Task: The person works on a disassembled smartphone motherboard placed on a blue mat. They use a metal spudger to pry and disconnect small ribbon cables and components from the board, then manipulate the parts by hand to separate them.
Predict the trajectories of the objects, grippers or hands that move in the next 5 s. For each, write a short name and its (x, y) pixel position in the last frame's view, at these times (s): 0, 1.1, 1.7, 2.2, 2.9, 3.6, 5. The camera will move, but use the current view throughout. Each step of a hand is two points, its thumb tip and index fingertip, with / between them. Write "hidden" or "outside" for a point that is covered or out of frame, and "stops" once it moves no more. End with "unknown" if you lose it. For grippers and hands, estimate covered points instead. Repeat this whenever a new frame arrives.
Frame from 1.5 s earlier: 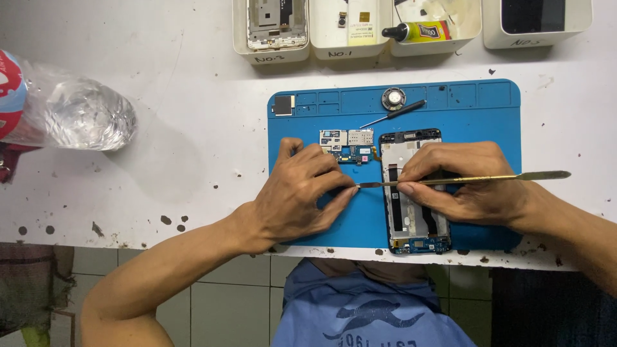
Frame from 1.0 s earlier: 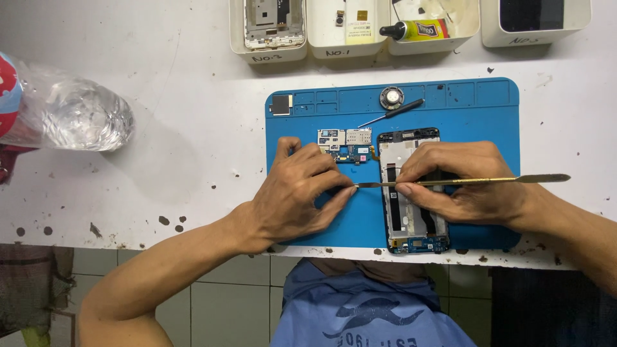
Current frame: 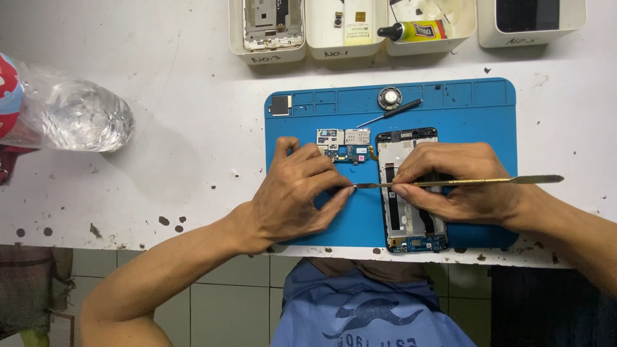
gold metal spudger: (459, 182) (457, 182) (458, 181) (459, 181) (454, 182) (475, 161) (447, 177)
right hand: (394, 193)/(402, 188) (396, 194)/(398, 187) (398, 193)/(402, 187) (398, 193)/(402, 187) (396, 196)/(396, 187) (410, 173)/(412, 168) (388, 191)/(386, 183)

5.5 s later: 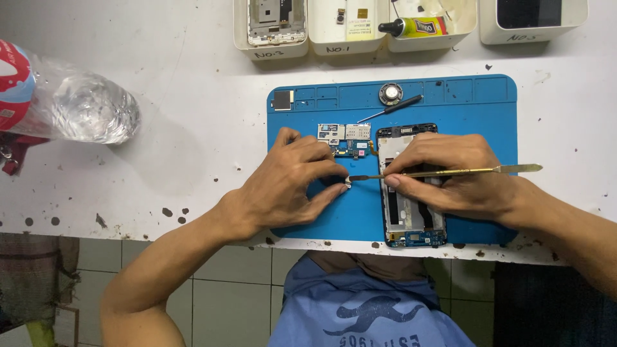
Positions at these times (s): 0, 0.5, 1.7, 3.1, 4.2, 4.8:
gold metal spudger: (445, 173) (482, 159) (482, 162) (543, 138) (515, 167) (511, 177)
left hand: (347, 190)/(346, 176) (345, 185)/(349, 169) (350, 187)/(351, 176) (328, 166)/(344, 156) (309, 184)/(289, 184) (302, 189)/(273, 182)
right hand: (386, 184)/(385, 176) (406, 164)/(404, 156) (402, 178)/(399, 171) (451, 150)/(441, 144) (497, 190)/(495, 143) (486, 172)/(490, 143)

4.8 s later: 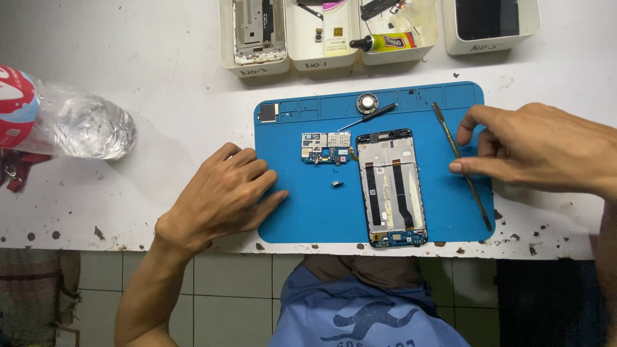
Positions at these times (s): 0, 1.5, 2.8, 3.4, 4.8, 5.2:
tiny black phone part: hidden hidden hidden (400, 131) (414, 101) (410, 103)
left hand: (289, 195)/(262, 189) (335, 180)/(326, 177) stops
right hand: (463, 173)/(466, 145) (419, 131)/(416, 115) (438, 100)/(444, 82) (406, 141)/(401, 125) (420, 108)/(421, 94) (416, 108)/(416, 96)

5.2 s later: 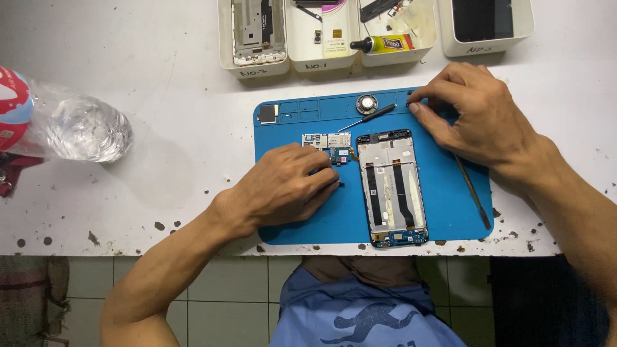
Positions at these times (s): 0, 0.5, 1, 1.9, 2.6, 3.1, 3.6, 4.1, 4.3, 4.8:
small silver and black camera module: (341, 184) (341, 184) (341, 183) (341, 183) hidden hidden hidden hidden hidden (361, 156)
left hand: (337, 181)/(329, 178) (336, 182)/(330, 177) (337, 182)/(331, 177) (337, 180)/(328, 178) (343, 181)/(338, 174) (335, 161)/(325, 161) (350, 162)/(354, 144) (346, 145)/(350, 142) (326, 119)/(331, 110) (351, 159)/(359, 154)
right hand: (414, 109)/(413, 97) (415, 109)/(416, 92) (414, 102)/(422, 80) (404, 106)/(410, 91) (370, 187)/(366, 160) (360, 162)/(366, 155) (366, 155)/(373, 149) (367, 151)/(373, 144) (367, 152)/(373, 143) (366, 158)/(375, 148)

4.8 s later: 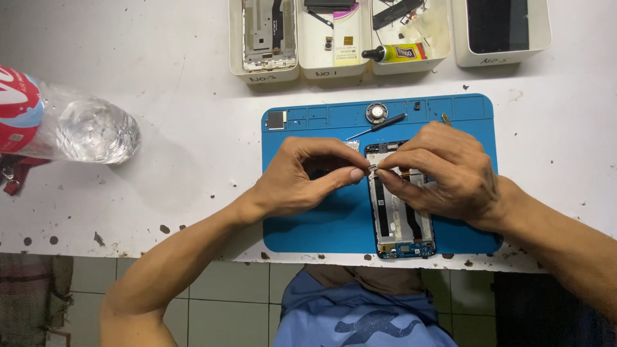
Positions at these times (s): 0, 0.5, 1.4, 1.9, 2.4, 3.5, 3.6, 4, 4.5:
left hand: (361, 172)/(369, 167) (362, 173)/(364, 165) (363, 176)/(369, 165) (354, 156)/(362, 149) (365, 177)/(367, 162) (359, 163)/(371, 155) (361, 164)/(375, 157) (362, 165)/(374, 156) (363, 169)/(375, 157)
right hand: (376, 171)/(385, 162) (373, 175)/(385, 167) (379, 172)/(376, 173) (380, 169)/(378, 170) (379, 172)/(375, 173) (378, 166)/(373, 172) (377, 167)/(371, 170) stops

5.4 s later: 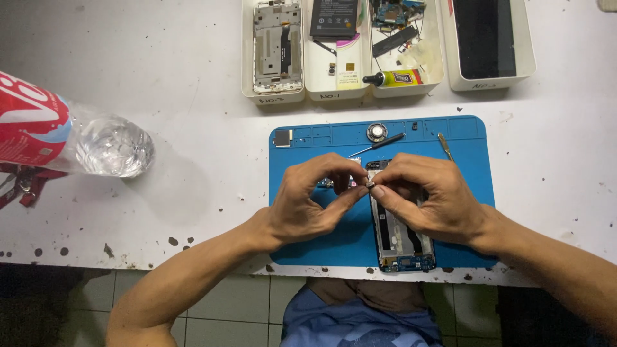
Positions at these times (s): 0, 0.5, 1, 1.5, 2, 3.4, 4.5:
left hand: (362, 187)/(369, 173) (364, 181)/(371, 169) (370, 190)/(371, 166) (366, 191)/(367, 167) (368, 198)/(370, 170) (370, 194)/(379, 186) (369, 189)/(382, 176)
right hand: (375, 185)/(369, 189) (375, 181)/(371, 182) (381, 184)/(381, 187) (374, 187)/(376, 183) (377, 194)/(377, 191) (378, 190)/(380, 188) (382, 180)/(382, 189)

